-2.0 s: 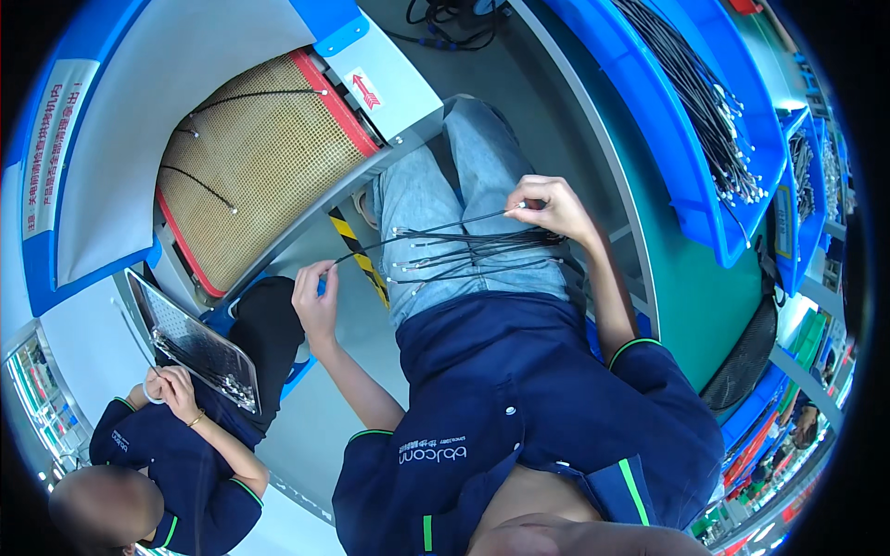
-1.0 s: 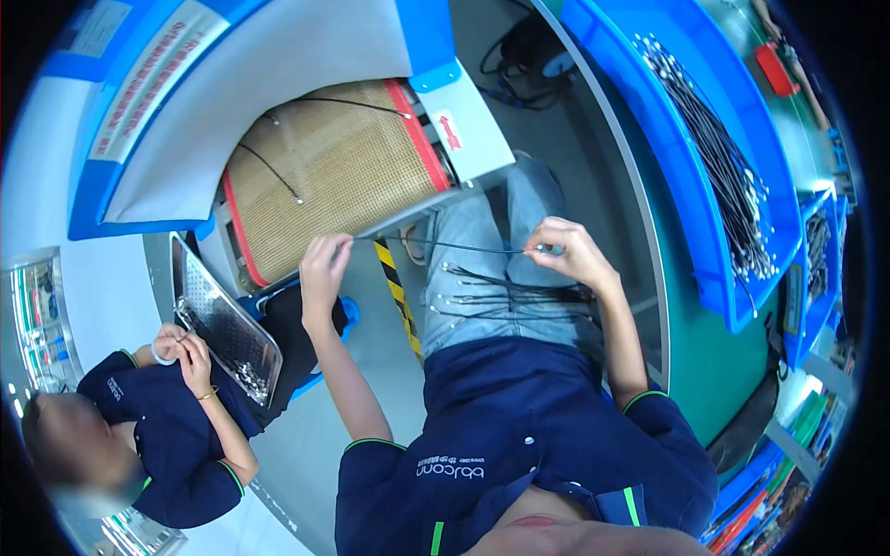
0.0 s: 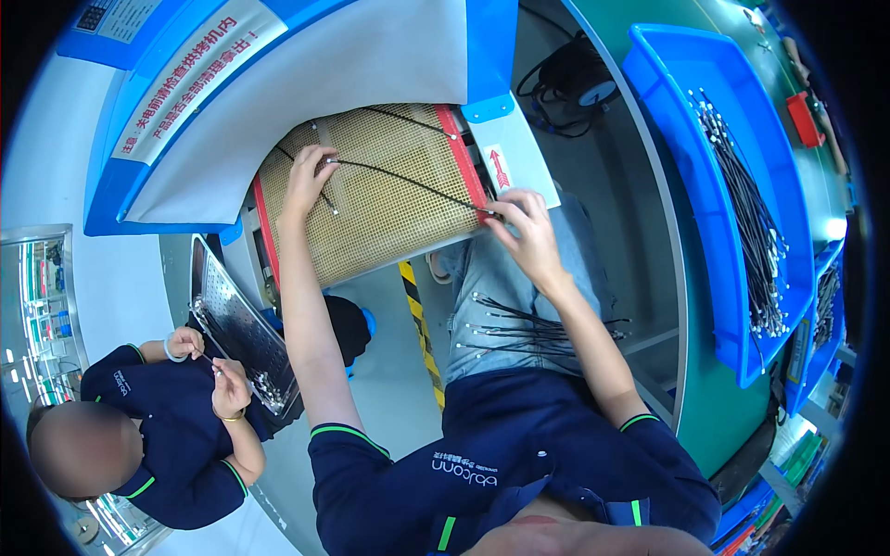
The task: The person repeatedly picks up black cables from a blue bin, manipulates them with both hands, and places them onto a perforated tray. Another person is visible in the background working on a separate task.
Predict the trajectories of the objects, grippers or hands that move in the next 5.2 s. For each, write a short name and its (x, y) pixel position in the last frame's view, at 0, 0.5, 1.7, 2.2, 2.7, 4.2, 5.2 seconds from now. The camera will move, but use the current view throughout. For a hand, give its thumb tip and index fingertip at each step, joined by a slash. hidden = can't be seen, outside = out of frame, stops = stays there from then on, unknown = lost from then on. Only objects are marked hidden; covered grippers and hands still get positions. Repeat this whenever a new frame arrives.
black cable with metal ends: (410, 181) (400, 120) stops
black cable with metal ends: hidden hidden (575, 325) (577, 320) (568, 317) (519, 304) (509, 308)
left hand: (335, 164)/(331, 151) (443, 272)/(442, 254) (507, 325)/(508, 313) (515, 323)/(512, 315) (508, 321)/(508, 314) (427, 316)/(424, 313) (407, 312)/(404, 309)
right hand: (495, 224)/(496, 214) (552, 324)/(556, 314) (530, 326)/(526, 315) (528, 326)/(525, 316) (529, 323)/(528, 313) (594, 298)/(595, 293) (581, 313)/(585, 307)

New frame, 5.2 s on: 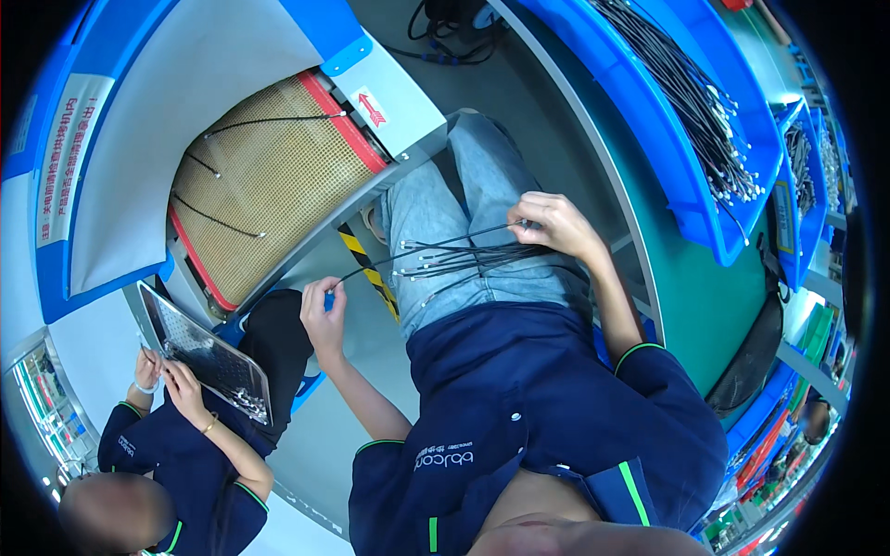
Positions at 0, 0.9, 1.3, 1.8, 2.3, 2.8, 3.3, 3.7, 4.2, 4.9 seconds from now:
black cable with metal ends: (424, 246) (292, 165) (269, 145) stops
left hand: (337, 284)/(332, 281) (235, 182)/(231, 177) (232, 192)/(221, 178) (419, 254)/(419, 243) (436, 252)/(436, 241) (468, 248)/(461, 241) (455, 252)/(454, 245) (458, 257)/(457, 254) (455, 258)/(449, 253) (455, 256)/(446, 253)
right hand: (513, 230)/(515, 222) (383, 174)/(380, 162) (458, 203)/(454, 194) (509, 246)/(510, 239) (520, 224)/(523, 219) (477, 243)/(474, 235) (470, 249)/(467, 241) stops

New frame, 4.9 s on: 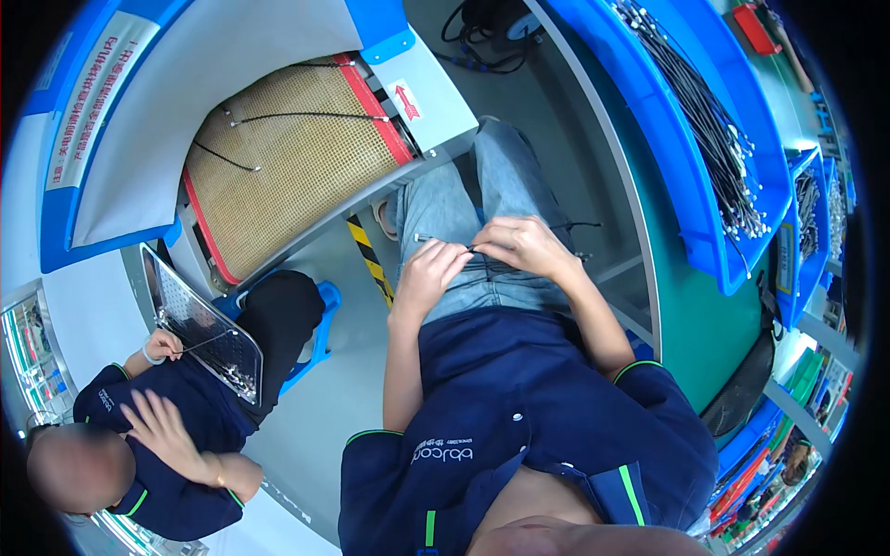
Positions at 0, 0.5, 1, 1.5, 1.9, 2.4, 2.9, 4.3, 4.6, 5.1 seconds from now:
black cable with metal ends: (520, 236) (517, 231) (521, 230) (516, 228) (513, 232) (459, 216) (450, 223) (439, 221) stops
left hand: (468, 257)/(460, 253) (463, 248)/(459, 236) (456, 249)/(451, 234) (455, 247)/(455, 240) (446, 249)/(446, 242) (432, 238)/(415, 222) (436, 226)/(438, 217) (415, 231)/(416, 223) (406, 234)/(406, 227) (406, 237)/(406, 229)
right hand: (481, 251)/(482, 243) (477, 246)/(476, 238) (476, 246)/(476, 237) (480, 244)/(479, 235) (480, 246)/(478, 237) (507, 225)/(505, 217) (503, 222)/(507, 216) (523, 215)/(523, 207) stops

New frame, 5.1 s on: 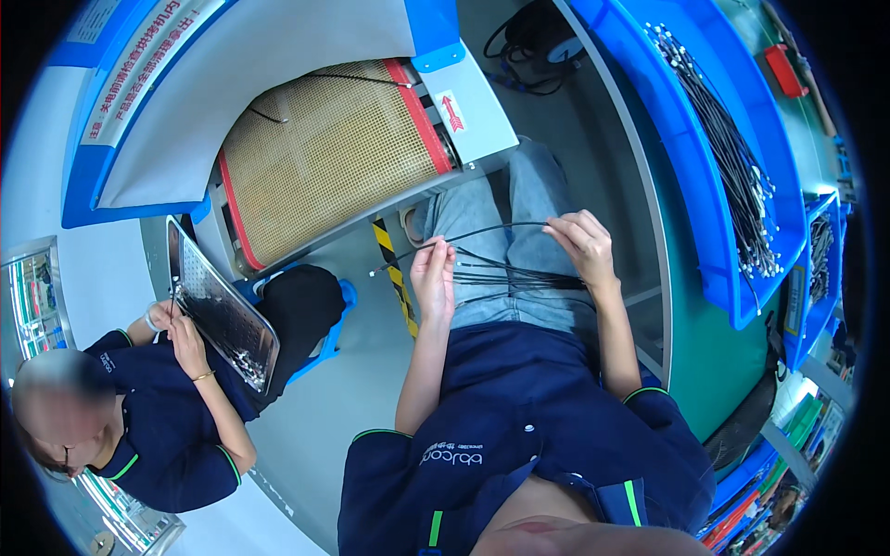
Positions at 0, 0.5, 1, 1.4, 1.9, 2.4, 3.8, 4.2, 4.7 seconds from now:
black cable with metal ends: (473, 232) (475, 231) (478, 234) (472, 237) (440, 235) (426, 206) (392, 122) stops
right hand: (550, 230)/(554, 223) (545, 233)/(547, 227) (543, 238)/(544, 230) (543, 243)/(544, 237) (531, 234)/(536, 218) (488, 214)/(493, 207) (524, 278)/(528, 269) (525, 279)/(529, 273) (533, 266)/(535, 261)

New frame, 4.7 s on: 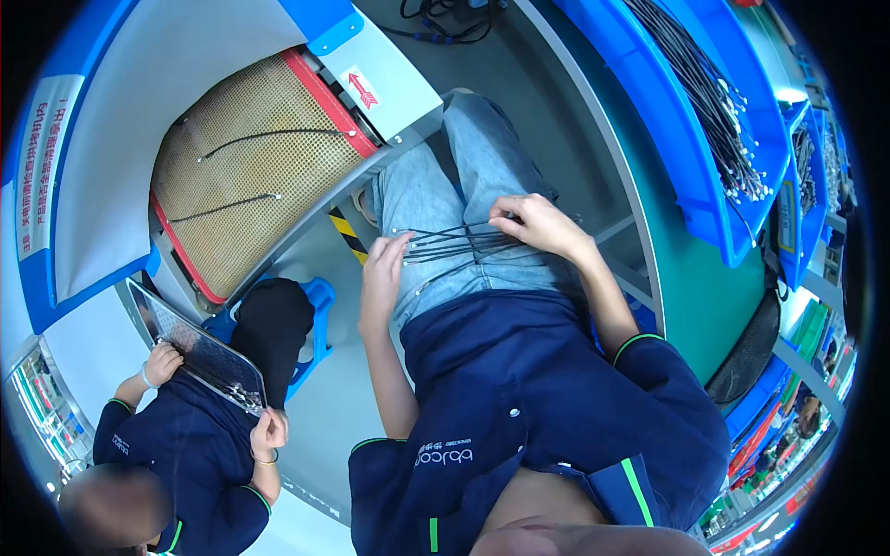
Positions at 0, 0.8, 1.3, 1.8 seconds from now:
black cable with metal ends: (476, 227) (500, 212) stops
left hand: (405, 249)/(411, 233) (427, 243)/(422, 235) stops
right hand: (493, 228)/(494, 222) (460, 236)/(455, 225) stops

